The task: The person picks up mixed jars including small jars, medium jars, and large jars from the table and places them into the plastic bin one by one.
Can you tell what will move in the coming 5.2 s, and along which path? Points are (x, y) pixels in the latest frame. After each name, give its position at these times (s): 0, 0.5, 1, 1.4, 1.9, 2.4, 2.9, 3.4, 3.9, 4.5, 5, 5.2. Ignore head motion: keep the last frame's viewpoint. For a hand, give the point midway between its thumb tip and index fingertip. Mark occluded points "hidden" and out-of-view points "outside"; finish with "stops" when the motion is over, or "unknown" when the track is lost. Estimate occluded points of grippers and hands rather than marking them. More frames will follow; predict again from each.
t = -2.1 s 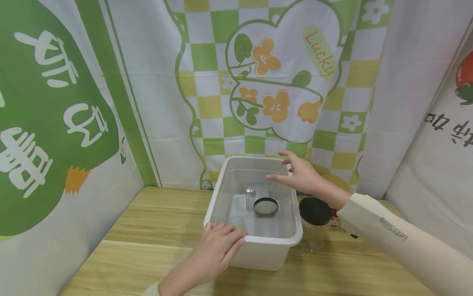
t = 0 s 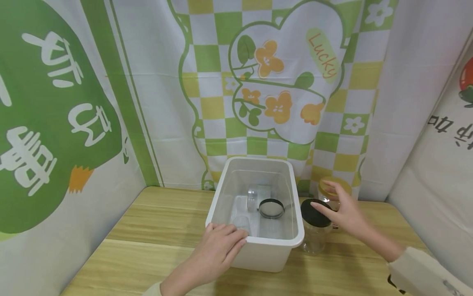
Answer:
clear plastic jar with black lid: (315, 226) (315, 226) (315, 226) (316, 226) (316, 226) (316, 226) (319, 227) (324, 229) (326, 231) (330, 233) (333, 234) (334, 233)
right hand: (310, 190) (310, 199) (310, 208) (309, 212) (306, 210) (306, 211) (309, 210) stops

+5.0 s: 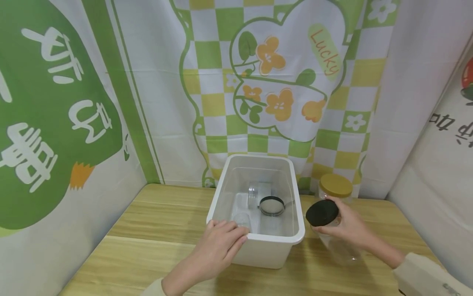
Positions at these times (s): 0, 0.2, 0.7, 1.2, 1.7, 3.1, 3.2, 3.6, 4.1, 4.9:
clear plastic jar with black lid: (333, 231) (335, 230) (339, 228) (343, 225) (345, 220) (342, 203) (342, 202) (337, 194) (331, 185) (320, 177)
right hand: (311, 211) (312, 210) (313, 210) (315, 208) (317, 201) (314, 183) (313, 181) (310, 175) (304, 166) (293, 159)

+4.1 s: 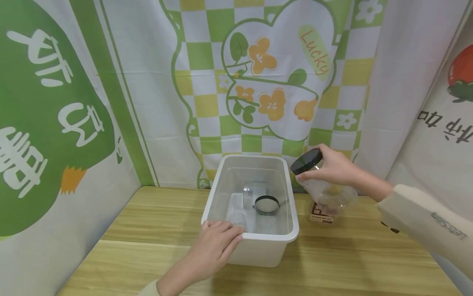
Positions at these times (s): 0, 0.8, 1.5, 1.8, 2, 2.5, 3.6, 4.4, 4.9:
clear plastic jar with black lid: (324, 183) (312, 176) (302, 172) (295, 171) (291, 171) (281, 172) (264, 179) (257, 185) (254, 187)
right hand: (297, 165) (286, 158) (276, 155) (270, 155) (266, 155) (257, 155) (243, 159) (237, 163) (234, 165)

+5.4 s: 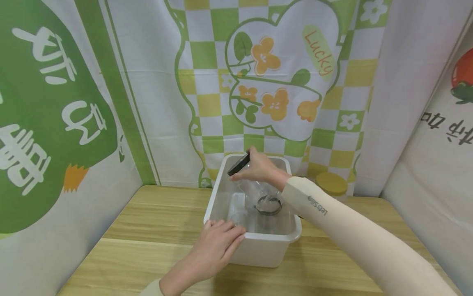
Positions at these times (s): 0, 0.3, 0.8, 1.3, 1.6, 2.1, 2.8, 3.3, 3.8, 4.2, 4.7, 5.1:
clear plastic jar with black lid: (255, 186) (254, 195) (244, 194) stops
right hand: (233, 165) (233, 162) (242, 156) (252, 155) (256, 154) (263, 157) (282, 164) (295, 167) (307, 175) (314, 179) (323, 183) (326, 185)

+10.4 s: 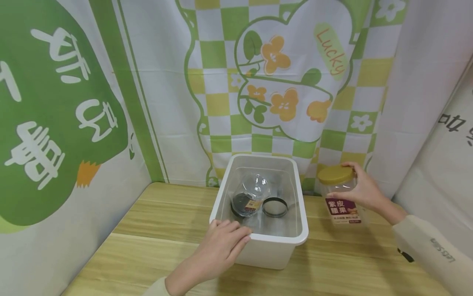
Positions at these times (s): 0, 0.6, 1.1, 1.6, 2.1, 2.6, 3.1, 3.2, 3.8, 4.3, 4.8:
clear jar with yellow lid and purple label: (342, 196) (344, 192) (344, 187) (344, 184) (341, 182) (337, 177) (329, 174) (328, 173) (319, 170) (309, 166) (302, 164)
right hand: (327, 179) (326, 171) (323, 168) (322, 165) (317, 162) (313, 159) (305, 156) (304, 156) (294, 151) (287, 147) (279, 144)

